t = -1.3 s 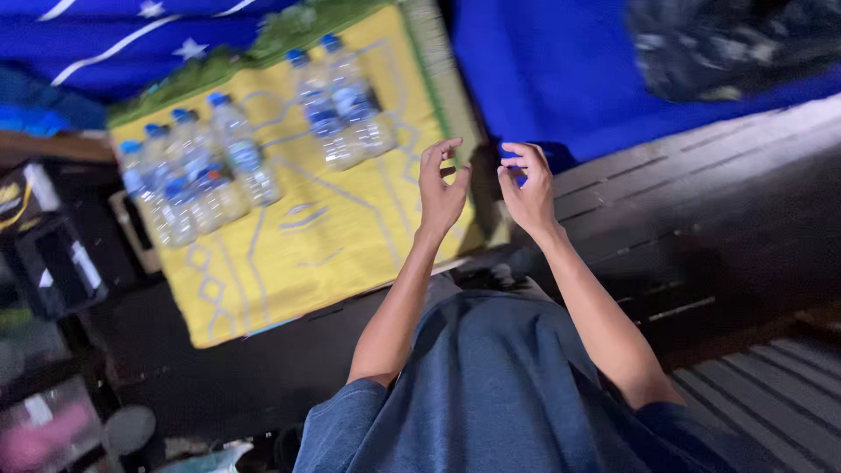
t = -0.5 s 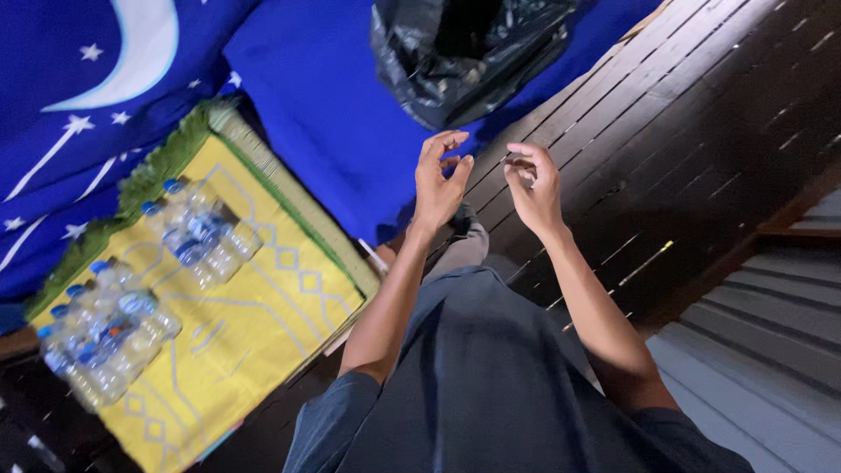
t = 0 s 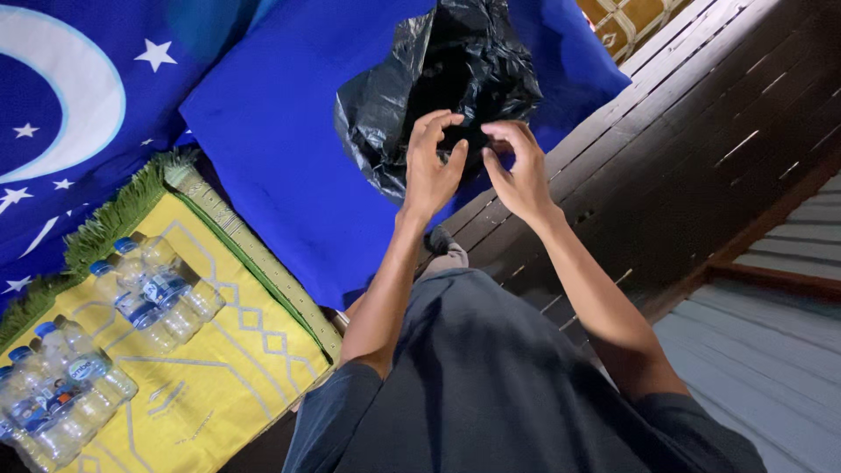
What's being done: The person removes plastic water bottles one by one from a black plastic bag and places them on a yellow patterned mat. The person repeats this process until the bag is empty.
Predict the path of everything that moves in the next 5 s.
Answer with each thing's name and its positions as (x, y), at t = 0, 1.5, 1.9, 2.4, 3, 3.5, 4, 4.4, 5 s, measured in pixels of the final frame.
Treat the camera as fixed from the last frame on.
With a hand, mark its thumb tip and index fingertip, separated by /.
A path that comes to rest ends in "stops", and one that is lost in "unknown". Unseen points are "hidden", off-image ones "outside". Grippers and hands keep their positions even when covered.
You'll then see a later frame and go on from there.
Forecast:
black plastic bag: (440, 95) (432, 70) (431, 94) stops
clear Le Minerale bottle with light blue cap: hidden (452, 35) (450, 11) outside (343, 116) (294, 308) (249, 405) (195, 402) (147, 370)
left hand: (462, 145)/(457, 119) (428, 58)/(422, 9) (457, 18)/outside (454, 30)/outside (401, 161)/(345, 151) (356, 355)/(306, 354) (290, 449)/(271, 456) (231, 447)/(209, 454) (167, 416)/(150, 418)
right hand: (488, 150)/(486, 128) (470, 31)/outside (472, 30)/outside outside (407, 142)/(375, 109) (337, 331)/(314, 311) (283, 423)/(267, 407) (224, 426)/(213, 412) (166, 409)/(157, 388)

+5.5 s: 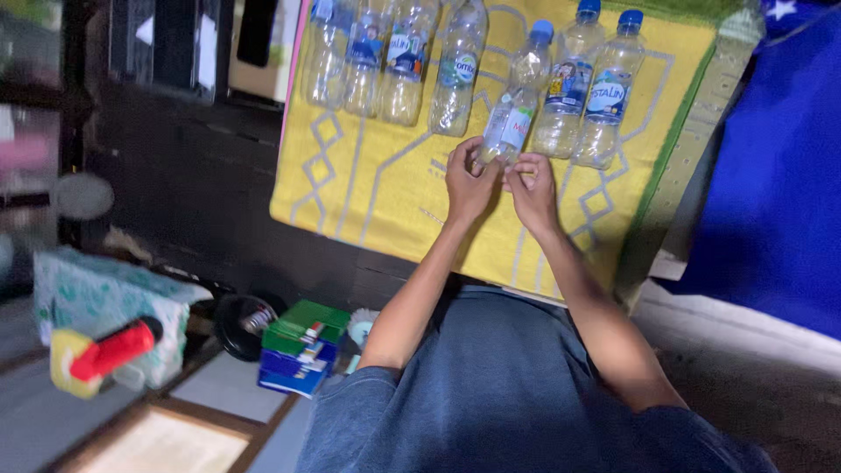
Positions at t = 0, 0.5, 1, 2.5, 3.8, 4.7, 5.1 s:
clear Le Minerale bottle with light blue cap: (518, 96) (539, 85) (547, 68) (547, 68) (547, 68) (547, 68) hidden
left hand: (498, 160)/(480, 140) (514, 163)/(505, 130) (530, 177)/(531, 146) outside outside outside outside
right hand: (508, 169)/(520, 154) (523, 170)/(549, 137) (546, 182)/(566, 157) outside outside outside outside

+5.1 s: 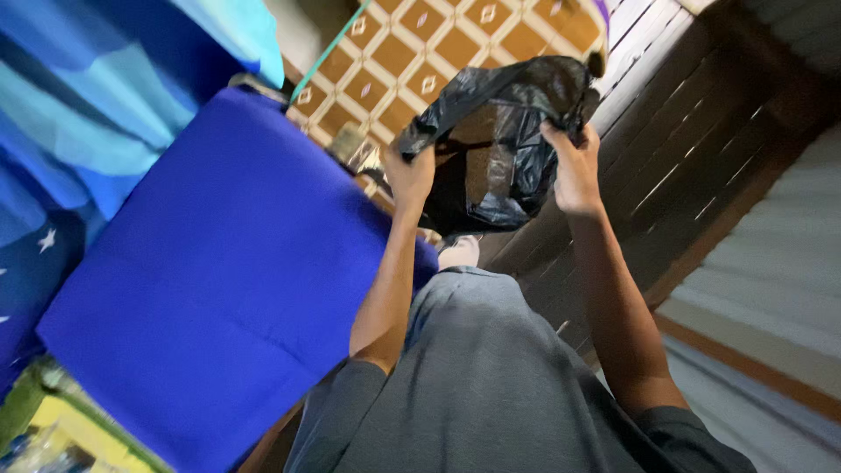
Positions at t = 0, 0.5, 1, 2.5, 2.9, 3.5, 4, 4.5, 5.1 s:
black plastic bag: (497, 142) (505, 91) (458, 132) (459, 166) (463, 163) (448, 144) (441, 150) (455, 173) (442, 177)
left hand: (427, 137)/(421, 127) (432, 143)/(413, 102) (373, 184)/(379, 179) (422, 177)/(404, 200) (428, 185)/(423, 193) (438, 208)/(411, 217) (408, 236)/(410, 227) (402, 250)/(402, 229) (434, 210)/(430, 200)
right hand: (545, 128)/(548, 115) (555, 87)/(572, 42) (514, 65)/(498, 62) (506, 125)/(502, 95) (506, 119)/(510, 99) (509, 119)/(496, 97) (499, 104)/(486, 104) (506, 105)/(485, 123) (468, 159)/(460, 159)

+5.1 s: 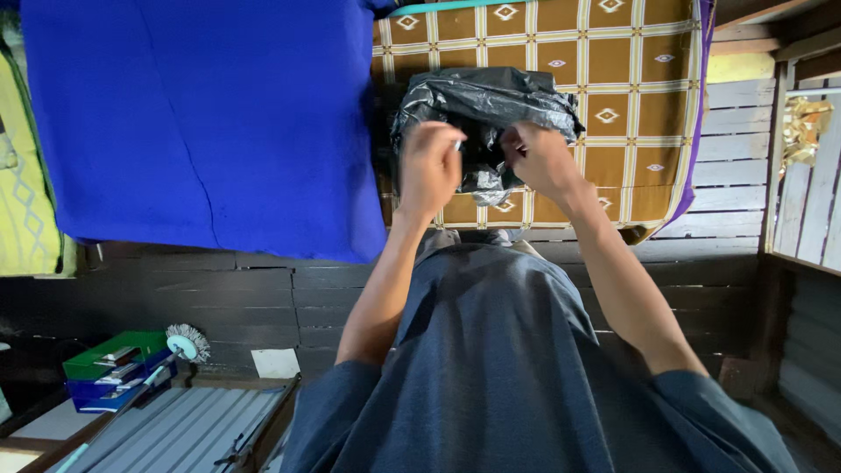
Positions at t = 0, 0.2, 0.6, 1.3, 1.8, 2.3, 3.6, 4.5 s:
black plastic bag: (486, 131) (485, 131) (482, 156) (487, 158) (490, 167) (490, 173) (493, 173) (484, 152)
left hand: (450, 145)/(458, 136) (455, 150)/(471, 136) (447, 171)/(451, 137) (450, 185)/(472, 153) (459, 182)/(471, 151) (440, 209)/(468, 149) (466, 178)/(477, 114) (525, 191)/(539, 163)
right hand: (513, 148)/(509, 140) (519, 154)/(505, 120) (520, 172)/(519, 138) (512, 171)/(502, 133) (516, 187)/(514, 156) (543, 203)/(519, 149) (510, 183)/(515, 137) (567, 187)/(585, 159)

